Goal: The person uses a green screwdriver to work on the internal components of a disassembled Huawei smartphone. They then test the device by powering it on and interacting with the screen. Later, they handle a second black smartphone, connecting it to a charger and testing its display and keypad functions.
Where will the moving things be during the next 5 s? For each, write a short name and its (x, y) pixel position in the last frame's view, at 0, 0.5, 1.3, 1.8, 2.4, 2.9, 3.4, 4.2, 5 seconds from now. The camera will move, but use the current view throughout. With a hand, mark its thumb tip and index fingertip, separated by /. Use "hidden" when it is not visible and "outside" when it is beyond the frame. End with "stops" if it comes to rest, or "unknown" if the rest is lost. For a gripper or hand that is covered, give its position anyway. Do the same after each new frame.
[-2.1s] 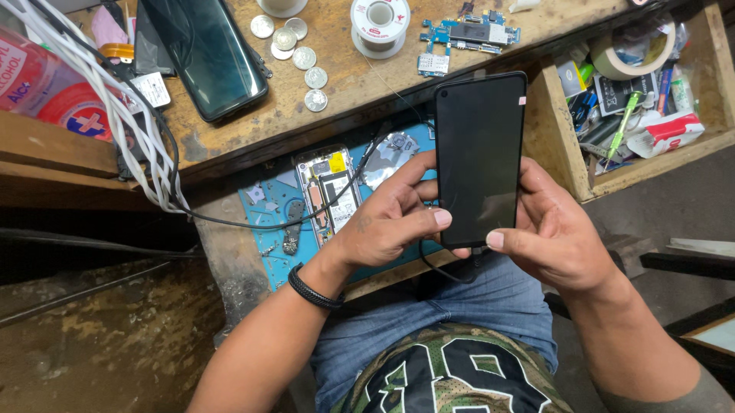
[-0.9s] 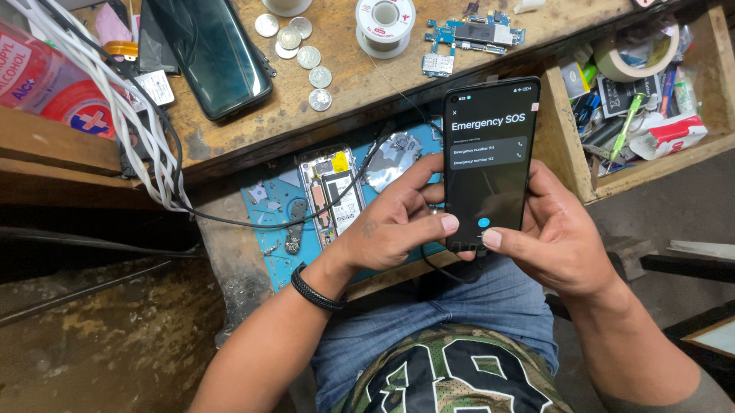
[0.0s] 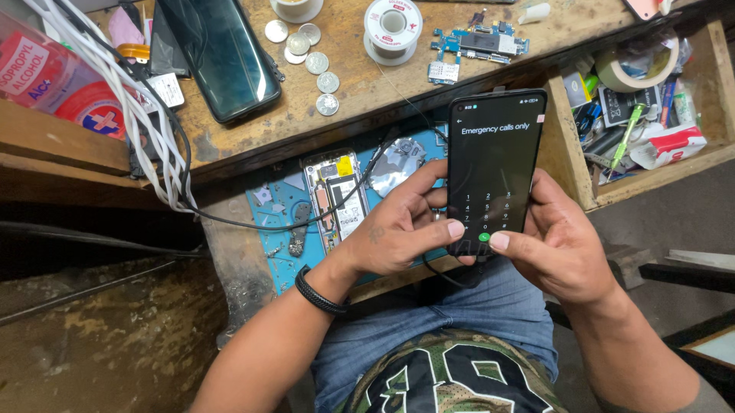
black smartphone with open back: (494, 172) (479, 175) stops
left hand: (459, 227)/(476, 171) (457, 205)/(465, 174) (460, 221)/(466, 163) (457, 226)/(465, 162) (458, 228)/(463, 166) (456, 233)/(462, 163) (454, 235)/(461, 166) stops
right hand: (499, 240)/(489, 173) (483, 233)/(476, 175) (500, 214)/(479, 175) (482, 214)/(474, 176) (477, 224)/(471, 174) (479, 232)/(472, 172) (499, 243)/(472, 170) (496, 245)/(473, 171) (480, 263)/(474, 171)

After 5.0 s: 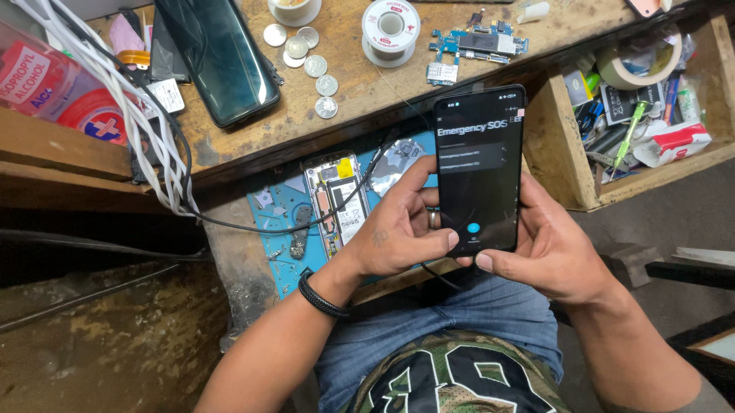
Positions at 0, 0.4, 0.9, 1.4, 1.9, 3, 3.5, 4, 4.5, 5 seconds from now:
black smartphone with open back: (479, 171) (483, 169) (489, 176) (485, 188) (492, 206) (497, 190) stops
black charging cable: (459, 288) (463, 287) (469, 294) (466, 301) (477, 314) hidden hidden hidden hidden (490, 308)
left hand: (455, 236)/(465, 161) (454, 239)/(466, 162) (456, 242)/(472, 163) (479, 223)/(453, 166) (452, 160)/(449, 158) (513, 247)/(458, 176) (518, 267)/(455, 183) (516, 271)/(455, 187) (509, 268)/(456, 190) (470, 247)/(450, 192)
right hand: (483, 262)/(477, 168) (488, 264)/(482, 164) (490, 259)/(487, 171) (502, 241)/(480, 176) (517, 234)/(480, 190) (563, 214)/(491, 179) (583, 194)/(494, 175) (583, 192)/(493, 172) (578, 193)/(493, 174) (521, 239)/(487, 185)

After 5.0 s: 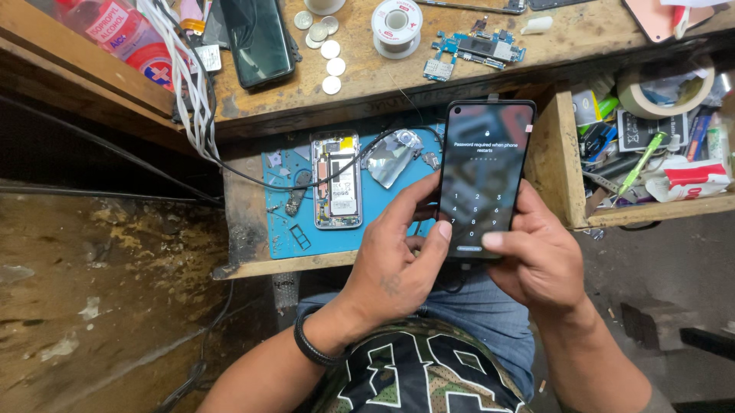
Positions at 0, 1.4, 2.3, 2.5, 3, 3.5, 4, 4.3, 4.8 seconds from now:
black smartphone with open back: (482, 179) (472, 181) (456, 183) (454, 185) (451, 187) (438, 200) stops
black charging cable: (455, 287) hidden hidden hidden hidden (431, 302) (425, 305) (423, 308) hidden
left hand: (447, 227)/(439, 174) (471, 246)/(436, 166) (475, 249)/(436, 161) (472, 248)/(434, 163) (461, 245)/(425, 175) (453, 263)/(434, 183) (460, 261)/(430, 180) (463, 262)/(429, 179) (464, 266)/(429, 178)
right hand: (496, 229)/(476, 175) (532, 198)/(472, 169) (523, 216)/(453, 184) (521, 214)/(453, 182) (520, 202)/(447, 182) (485, 222)/(475, 176) (479, 223)/(466, 183) (475, 226)/(467, 187) (478, 228)/(473, 195)

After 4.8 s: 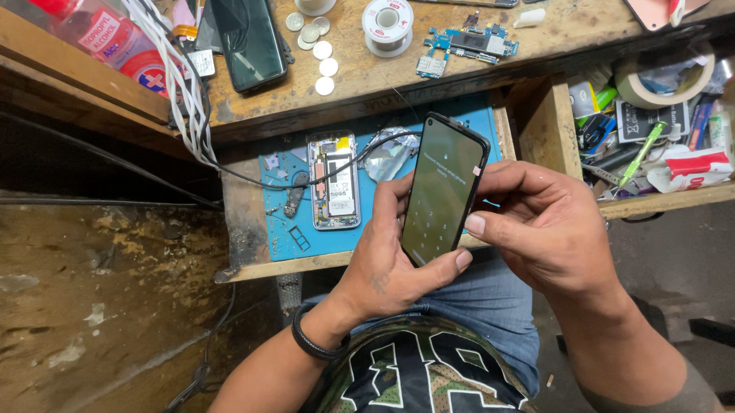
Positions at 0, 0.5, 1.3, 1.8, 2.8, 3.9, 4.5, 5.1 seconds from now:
black smartphone with open back: (442, 193) (447, 192) (448, 193) (435, 159) (454, 173) (486, 199) (481, 174) (469, 165)
black charging cable: hidden hidden hidden (451, 249) hidden (552, 169) stops
left hand: (464, 261)/(429, 173) (467, 263)/(429, 174) (467, 264)/(431, 176) (431, 192)/(419, 157) (440, 211)/(433, 165) (442, 203)/(471, 184) (436, 164)/(471, 164) (422, 159)/(458, 152)
right hand: (478, 222)/(472, 189) (485, 225)/(479, 189) (486, 224)/(485, 188) (466, 257)/(480, 225) (643, 164)/(681, 139) (521, 178)/(494, 156) (503, 171)/(494, 146) (476, 191)/(478, 151)

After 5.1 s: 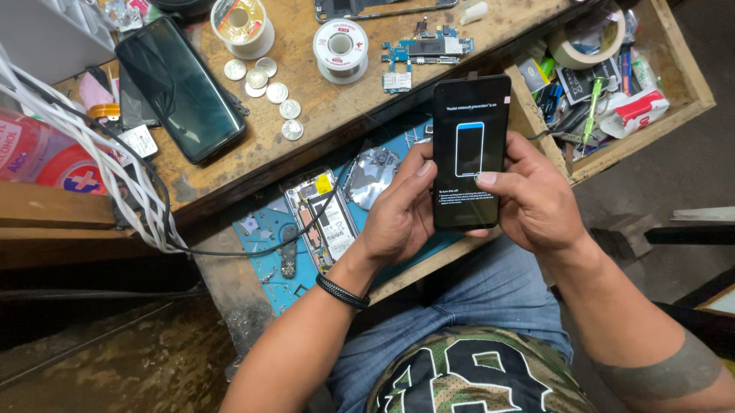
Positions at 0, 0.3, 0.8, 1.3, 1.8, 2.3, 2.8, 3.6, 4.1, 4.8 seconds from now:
black smartphone with open back: (470, 154) (470, 152) (467, 157) (473, 155) (477, 155) (478, 156) (483, 156) (473, 156) (456, 151) (440, 184)
left hand: (426, 163)/(456, 146) (434, 169)/(456, 146) (461, 194)/(463, 150) (436, 180)/(467, 142) (437, 180)/(469, 144) (435, 179)/(470, 149) (441, 192)/(470, 153) (442, 190)/(455, 143) (477, 213)/(438, 129) (399, 221)/(464, 195)
right hand: (485, 174)/(473, 138) (510, 159)/(476, 133) (522, 153)/(474, 136) (519, 162)/(475, 137) (500, 196)/(475, 144) (494, 207)/(478, 139) (491, 210)/(484, 137) (521, 164)/(480, 145) (487, 188)/(478, 172) (463, 173)/(473, 155)

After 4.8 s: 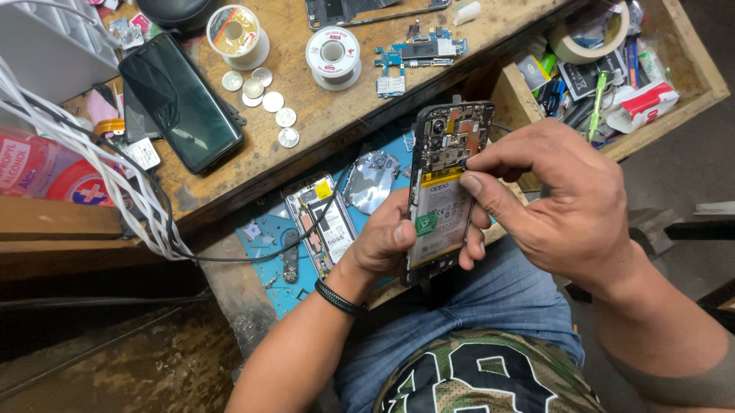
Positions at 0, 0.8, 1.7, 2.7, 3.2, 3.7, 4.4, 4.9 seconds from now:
black smartphone with open back: (446, 190) (454, 199) (460, 197) (449, 193) (445, 177) (444, 164) stops
left hand: (403, 230)/(472, 201) (416, 231)/(478, 204) (419, 230)/(482, 216) (421, 226)/(474, 186) (459, 225)/(449, 155) (466, 218)/(437, 148) stops
right hand: (469, 179)/(479, 160) (487, 188)/(499, 168) (497, 172)/(485, 136) (492, 174)/(502, 112) (466, 195)/(461, 161) (468, 193)/(466, 163) (473, 195)/(472, 165) (475, 196)/(475, 168)

